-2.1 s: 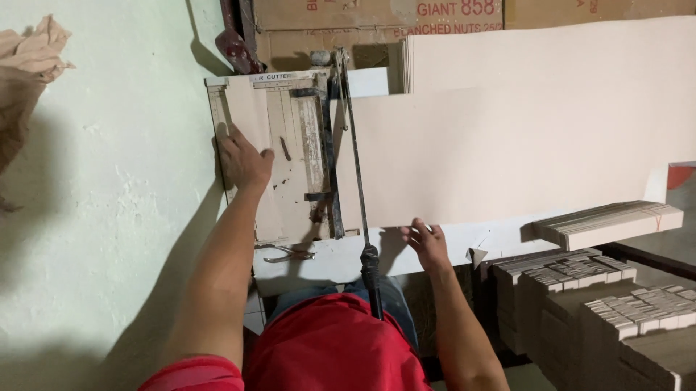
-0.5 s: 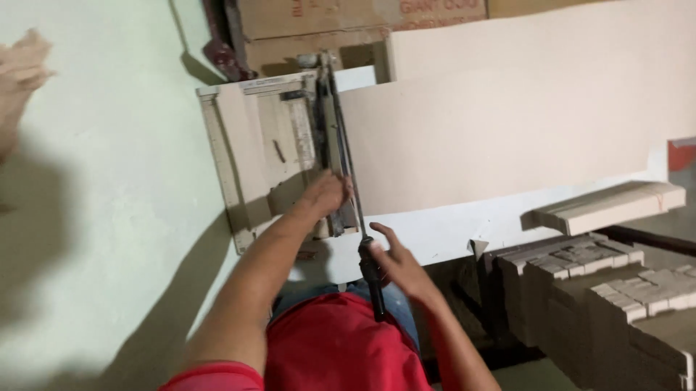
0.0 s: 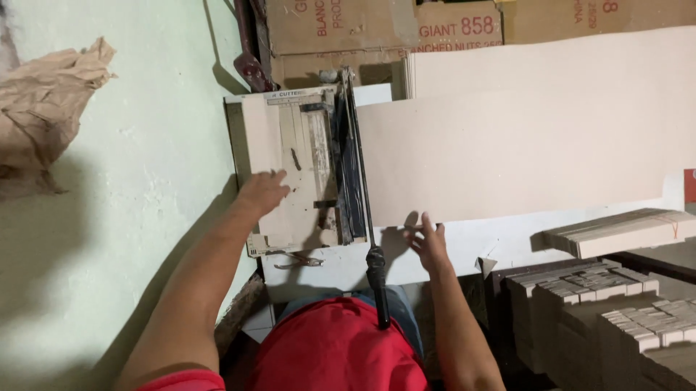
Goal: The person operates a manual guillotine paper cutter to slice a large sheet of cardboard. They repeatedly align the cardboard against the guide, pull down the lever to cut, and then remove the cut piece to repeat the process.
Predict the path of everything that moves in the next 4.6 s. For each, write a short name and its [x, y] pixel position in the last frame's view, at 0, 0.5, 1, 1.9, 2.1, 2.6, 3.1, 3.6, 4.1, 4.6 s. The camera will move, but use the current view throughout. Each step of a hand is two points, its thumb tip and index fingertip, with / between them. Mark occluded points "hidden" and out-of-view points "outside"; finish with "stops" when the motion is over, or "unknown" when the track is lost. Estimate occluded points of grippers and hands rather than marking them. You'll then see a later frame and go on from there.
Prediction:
large beige cardboard sheet: [513, 155] [492, 152] [488, 149] [496, 151] [496, 151] [506, 151] [483, 154] [488, 148] stops
paper cutter blade lever with black handle: [370, 228] [370, 228] [370, 228] [371, 226] [371, 225] [371, 225] [371, 225] [371, 225] [363, 213] [366, 212]
narrow beige cardboard strip: hidden hidden hidden [352, 157] [348, 162] [268, 149] [261, 148] stops
left hand: [279, 200]/[281, 193] [272, 175]/[252, 147] [353, 199]/[346, 154] [359, 202]/[355, 175] [357, 196]/[358, 194] [277, 199]/[283, 191] [314, 179]/[303, 146] [350, 202]/[345, 162] stops
right hand: [425, 212]/[429, 219] [403, 212]/[403, 221] [396, 215]/[394, 226] [365, 267]/[387, 237] [385, 248]/[385, 234] [431, 208]/[439, 217] [406, 215]/[401, 222] [372, 238]/[380, 227] [366, 264]/[375, 237] [364, 269]/[374, 239]

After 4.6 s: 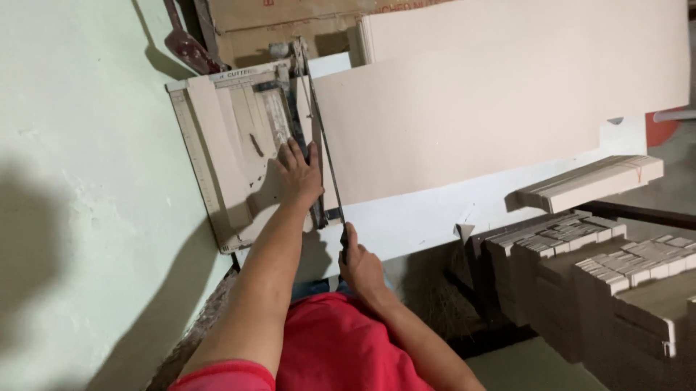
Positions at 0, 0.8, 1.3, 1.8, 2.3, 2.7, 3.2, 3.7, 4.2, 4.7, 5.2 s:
large beige cardboard sheet: [457, 119] [457, 119] [451, 131] [447, 122] [447, 122] [447, 122] [456, 119] [459, 122] [448, 130] [437, 128] [447, 125]
narrow beige cardboard strip: [315, 141] [256, 145] [214, 146] [212, 144] [212, 144] [212, 144] hidden hidden hidden hidden hidden
narrow beige cardboard strip: hidden hidden hidden hidden [317, 144] [309, 143] [218, 134] [214, 140] stops
left hand: [323, 190]/[313, 146] [304, 205]/[299, 209] [262, 188]/[262, 169] [317, 193]/[307, 151] [320, 194]/[310, 147] [315, 179]/[308, 190] [247, 187]/[244, 189] [233, 174]/[199, 146] [305, 172]/[290, 136] [323, 188]/[310, 145] [316, 191]/[310, 147]
right hand: [343, 257]/[349, 226] [389, 197]/[394, 201] [385, 204]/[383, 210] [356, 213]/[359, 217] [347, 255]/[352, 223] [361, 212]/[359, 199] [332, 211]/[330, 195] [413, 185]/[416, 195] [391, 201]/[390, 211] [381, 193]/[377, 209] [336, 255]/[345, 227]

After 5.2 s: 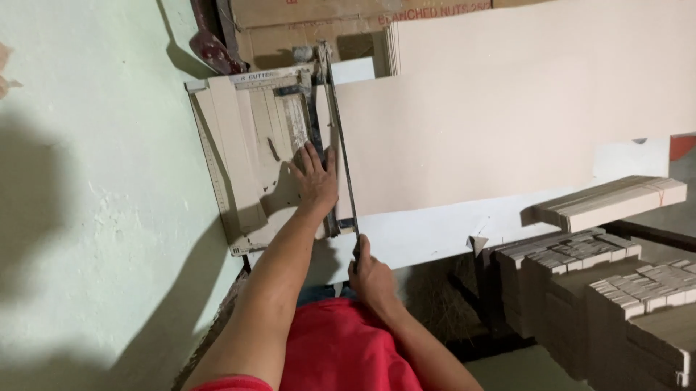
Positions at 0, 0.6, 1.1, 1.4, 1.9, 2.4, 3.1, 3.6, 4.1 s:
large beige cardboard sheet: [465, 137] [465, 137] [465, 137] [474, 137] [473, 150] [460, 156] [452, 140] stops
paper cutter blade lever with black handle: [352, 206] [354, 207] [358, 220] [358, 220] [358, 220] [358, 220] [358, 220] [353, 211] [361, 221]
narrow beige cardboard strip: [334, 150] [334, 150] [312, 155] [252, 147] [233, 138] [235, 143] stops
narrow beige cardboard strip: hidden hidden hidden hidden hidden hidden hidden [334, 151] [288, 155]
left hand: [332, 197]/[329, 151] [334, 196]/[328, 149] [325, 217]/[319, 216] [263, 206]/[265, 212] [255, 189]/[252, 191] [291, 190]/[295, 179] [332, 192]/[323, 148] [330, 193]/[327, 145] [325, 210]/[323, 210]
right hand: [352, 265]/[362, 237] [351, 263]/[362, 234] [408, 205]/[415, 208] [429, 199]/[441, 213] [428, 208]/[426, 208] [420, 217]/[422, 223] [363, 233]/[370, 222] [352, 261]/[364, 234] [394, 228]/[393, 232]

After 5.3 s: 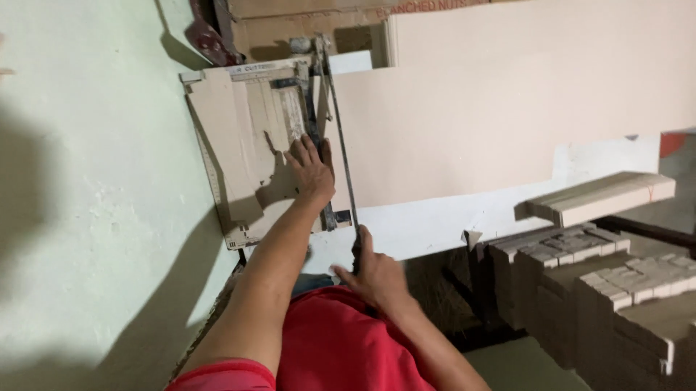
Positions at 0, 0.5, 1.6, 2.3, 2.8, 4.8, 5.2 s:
large beige cardboard sheet: [439, 133] [439, 133] [431, 132] [435, 134] [435, 134] [598, 132] [549, 120]
narrow beige cardboard strip: hidden [331, 137] [225, 146] [225, 146] [225, 146] hidden hidden
narrow beige cardboard strip: hidden hidden hidden hidden [333, 140] [237, 141] [240, 150]
left hand: [327, 189]/[322, 148] [331, 180]/[331, 140] [331, 184]/[323, 147] [337, 193]/[327, 143] [334, 154]/[319, 142] [283, 196]/[242, 174] [332, 243]/[322, 233]
right hand: [337, 269]/[361, 233] [348, 259]/[367, 231] [404, 196]/[399, 201] [353, 262]/[362, 234] [359, 264]/[374, 231] [676, 217]/[677, 217] [649, 83]/[646, 78]

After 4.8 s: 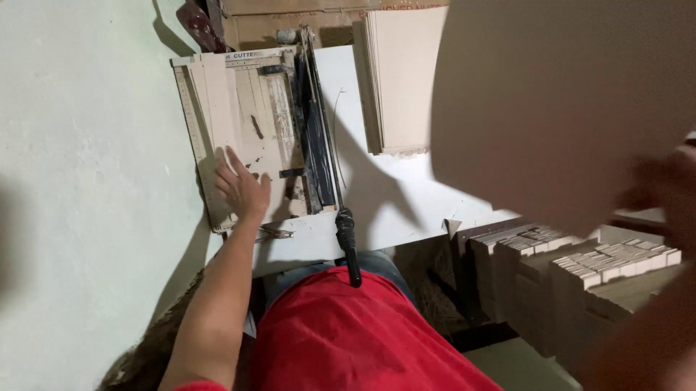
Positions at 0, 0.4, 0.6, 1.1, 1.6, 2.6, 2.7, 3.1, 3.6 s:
large beige cardboard sheet: [555, 109] [516, 108] [483, 103] [479, 118] [479, 118] [479, 118] [486, 115] [426, 130] [406, 126]
left hand: [266, 174]/[226, 149] [315, 222]/[305, 214] [319, 231]/[306, 224] [309, 206]/[302, 220] [302, 206]/[296, 218] [297, 219]/[296, 221] [298, 216]/[296, 218] [304, 208]/[294, 206] [311, 190]/[300, 186]
right hand: [624, 179]/[625, 180] [598, 69]/[595, 65] [541, 57]/[550, 21] [330, 219]/[326, 197] [325, 207]/[325, 188] [453, 177]/[447, 182] [452, 172]/[452, 179] [401, 196]/[405, 202] [367, 187]/[370, 194]

